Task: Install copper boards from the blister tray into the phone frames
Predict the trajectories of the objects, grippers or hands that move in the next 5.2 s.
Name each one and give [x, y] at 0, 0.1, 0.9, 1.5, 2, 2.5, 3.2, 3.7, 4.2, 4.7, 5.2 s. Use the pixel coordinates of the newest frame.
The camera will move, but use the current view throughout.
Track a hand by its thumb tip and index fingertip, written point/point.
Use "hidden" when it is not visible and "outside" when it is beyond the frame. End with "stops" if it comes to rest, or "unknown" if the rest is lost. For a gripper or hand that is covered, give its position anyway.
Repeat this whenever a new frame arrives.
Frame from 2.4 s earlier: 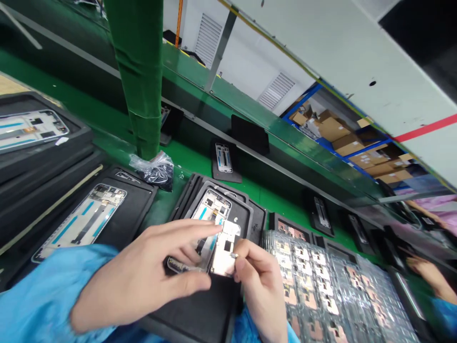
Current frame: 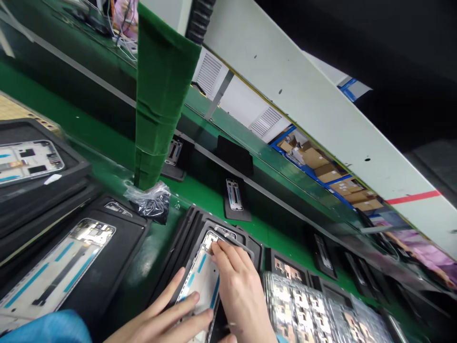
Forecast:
silver phone frame: [202, 282] [202, 282] [227, 169] [222, 183] [230, 191] [238, 199] stops
black foam tray: [208, 291] [208, 291] [228, 182] [222, 193] [230, 200] [238, 207] stops
silver phone frame: [233, 194] [233, 194] [243, 200] [251, 201] [248, 199] [193, 326] [206, 308] stops
flat black foam pad: [237, 202] [237, 202] [245, 209] [257, 211] [256, 215] outside [204, 333] stops
copper board: hidden hidden hidden hidden hidden hidden hidden hidden outside outside [233, 334]
right hand: [220, 258]/[209, 243] [229, 265]/[212, 244] [254, 216]/[258, 215] [270, 220]/[268, 220] [275, 233]/[271, 230] [247, 276]/[252, 274] outside unknown

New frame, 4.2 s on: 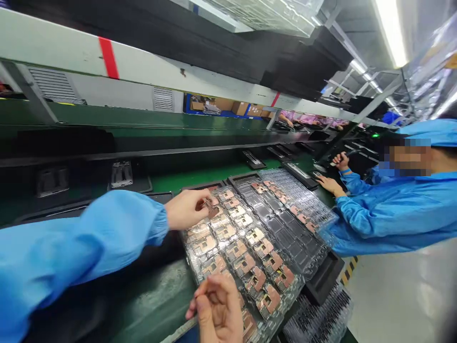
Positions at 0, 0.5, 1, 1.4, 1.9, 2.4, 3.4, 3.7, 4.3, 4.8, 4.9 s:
copper board: [211, 204] outside outside outside outside outside outside outside outside outside outside
left hand: [212, 211]/[210, 211] outside outside/[10, 261] outside/[11, 248] outside outside outside/[2, 304] outside outside outside outside
right hand: [204, 289]/[205, 277] outside/[10, 294] outside/[17, 287] outside/[35, 283] outside/[16, 292] [58, 271]/[56, 270] [33, 288]/[16, 311] outside outside outside outside

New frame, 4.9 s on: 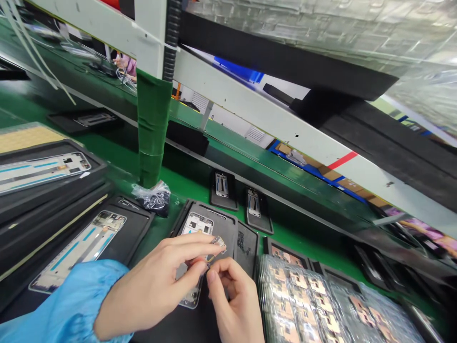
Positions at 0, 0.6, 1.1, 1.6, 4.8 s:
copper board: [211, 252] [212, 259] [217, 264] [215, 236] hidden
left hand: [203, 261]/[221, 249] [206, 262]/[224, 252] [196, 276]/[219, 260] [210, 237]/[206, 243] [243, 197]/[239, 194]
right hand: [211, 266]/[207, 280] [209, 273]/[206, 290] [215, 272]/[216, 292] [220, 256]/[224, 248] [310, 291]/[301, 283]

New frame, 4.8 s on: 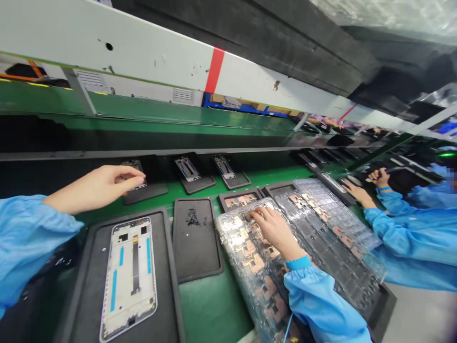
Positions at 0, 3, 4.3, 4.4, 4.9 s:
copper board: [254, 214] outside outside outside outside
left hand: [148, 181]/[147, 180] outside/[9, 319] outside outside outside/[65, 301]
right hand: [260, 218]/[253, 217] [202, 227]/[206, 223] outside outside outside

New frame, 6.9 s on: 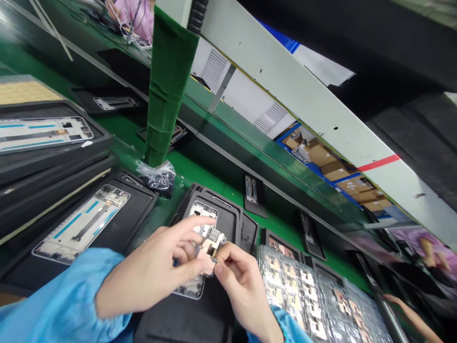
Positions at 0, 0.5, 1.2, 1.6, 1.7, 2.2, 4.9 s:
copper board: [211, 248] [222, 226] hidden hidden hidden hidden hidden
left hand: [203, 268]/[214, 229] [211, 230]/[213, 236] [189, 262]/[201, 262] [182, 267]/[199, 268] [183, 268]/[199, 268] [174, 283]/[200, 278] unknown
right hand: [215, 258]/[220, 274] [231, 247]/[237, 243] [206, 220]/[202, 216] [205, 217]/[201, 214] [205, 217]/[201, 215] [207, 223]/[196, 211] unknown

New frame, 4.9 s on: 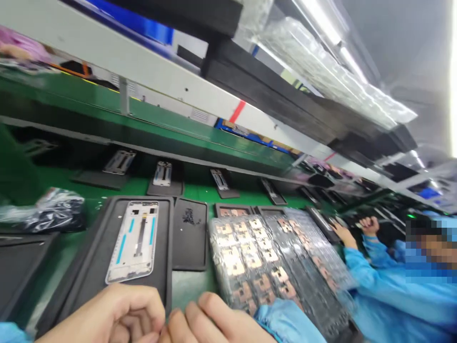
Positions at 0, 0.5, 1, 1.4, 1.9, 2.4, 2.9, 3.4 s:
copper board: hidden hidden hidden hidden outside outside [111, 309] [117, 306]

